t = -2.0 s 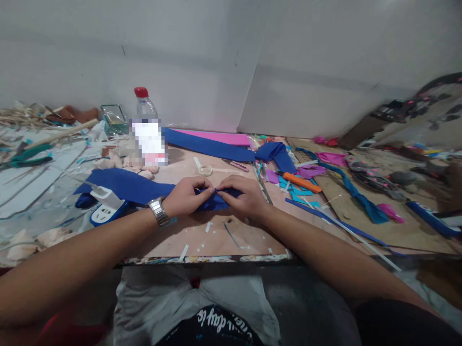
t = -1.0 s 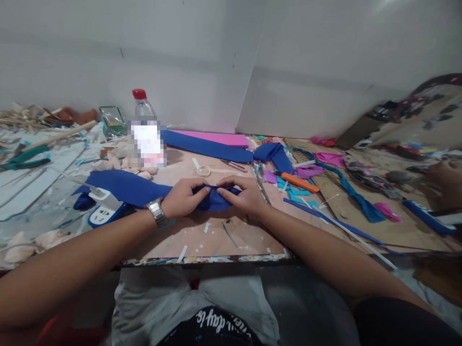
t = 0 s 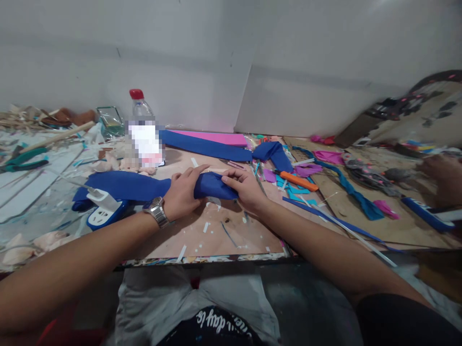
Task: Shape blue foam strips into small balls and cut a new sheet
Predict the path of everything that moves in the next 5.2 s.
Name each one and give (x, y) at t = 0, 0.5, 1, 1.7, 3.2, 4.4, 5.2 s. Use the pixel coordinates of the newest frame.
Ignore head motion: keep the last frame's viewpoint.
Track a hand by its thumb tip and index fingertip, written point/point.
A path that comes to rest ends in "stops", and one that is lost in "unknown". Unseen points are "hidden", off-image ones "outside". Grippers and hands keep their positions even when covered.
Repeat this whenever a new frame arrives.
left hand: (205, 196)/(210, 166) (208, 194)/(213, 178) (211, 192)/(212, 195) stops
right hand: (220, 179)/(222, 178) (217, 186)/(216, 185) (217, 191)/(214, 190) stops

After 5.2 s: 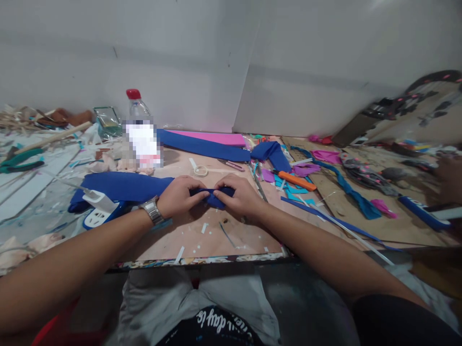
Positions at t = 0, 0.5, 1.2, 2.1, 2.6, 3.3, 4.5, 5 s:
left hand: (209, 193)/(208, 195) (203, 191)/(210, 193) (200, 188)/(204, 178) (202, 181)/(205, 178) (199, 179)/(206, 178) (204, 185)/(207, 183) (206, 188)/(206, 189) (200, 187)/(205, 186)

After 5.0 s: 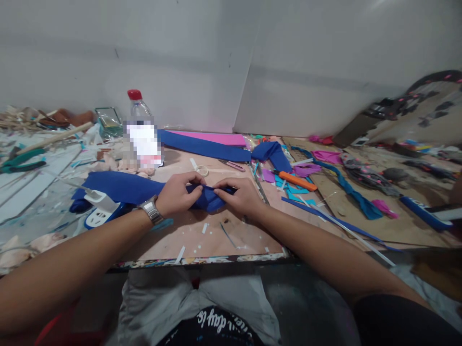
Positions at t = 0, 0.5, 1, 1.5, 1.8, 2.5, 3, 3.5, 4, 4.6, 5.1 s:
left hand: (201, 187)/(205, 186) (208, 199)/(210, 197) (204, 196)/(209, 200) (211, 193)/(205, 202) (209, 192)/(207, 199) (211, 196)/(208, 200) (210, 193)/(209, 196) (210, 194)/(209, 196) (207, 191)/(209, 194) (199, 194)/(207, 199) (197, 192)/(203, 196)

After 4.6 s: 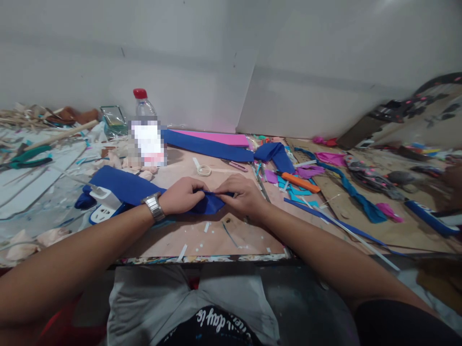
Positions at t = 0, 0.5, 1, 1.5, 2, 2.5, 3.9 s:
left hand: (202, 193)/(210, 198) (200, 191)/(205, 196) (207, 196)/(209, 193) (210, 194)/(208, 198) (212, 197)/(215, 190) (211, 193)/(211, 196) (212, 197)/(209, 199)

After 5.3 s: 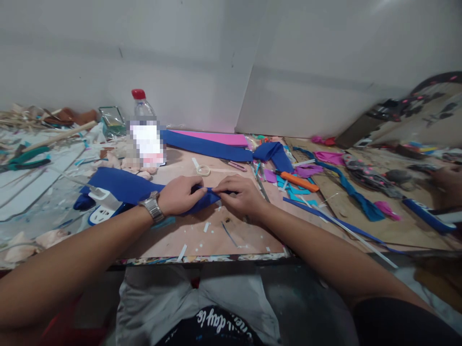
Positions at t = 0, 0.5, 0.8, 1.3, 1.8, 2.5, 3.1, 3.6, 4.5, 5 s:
left hand: (205, 188)/(202, 193) (197, 184)/(200, 187) (193, 181)/(198, 182) (209, 192)/(208, 194) (213, 197)/(209, 200) (205, 191)/(201, 197) (209, 195)/(205, 198) (203, 193)/(206, 195) (191, 177)/(192, 181) (190, 180)/(193, 180)
right hand: (219, 191)/(212, 193) (217, 190)/(213, 188) (219, 187)/(215, 186) (217, 193)/(213, 192) (216, 194)/(212, 193) (216, 194)/(212, 190) (215, 197)/(211, 194) (217, 193)/(212, 191) (222, 179)/(221, 177) (222, 179)/(220, 178)

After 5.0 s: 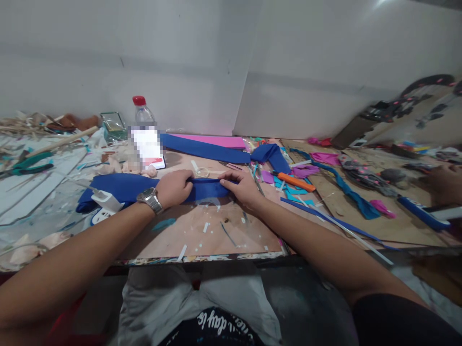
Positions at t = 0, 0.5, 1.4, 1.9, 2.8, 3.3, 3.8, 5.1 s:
long blue foam strip: (144, 184) (145, 188) (146, 189) stops
left hand: (190, 182)/(193, 182) (208, 194)/(205, 192) (208, 196)/(207, 199) (203, 195)/(208, 196) (207, 195)/(206, 197) (203, 195)/(209, 196) (210, 192)/(205, 199) (210, 193)/(209, 196)
right hand: (220, 181)/(219, 179) (216, 190)/(213, 188) (214, 196)/(213, 197) (215, 195)/(210, 194) (215, 195)/(211, 194) stops

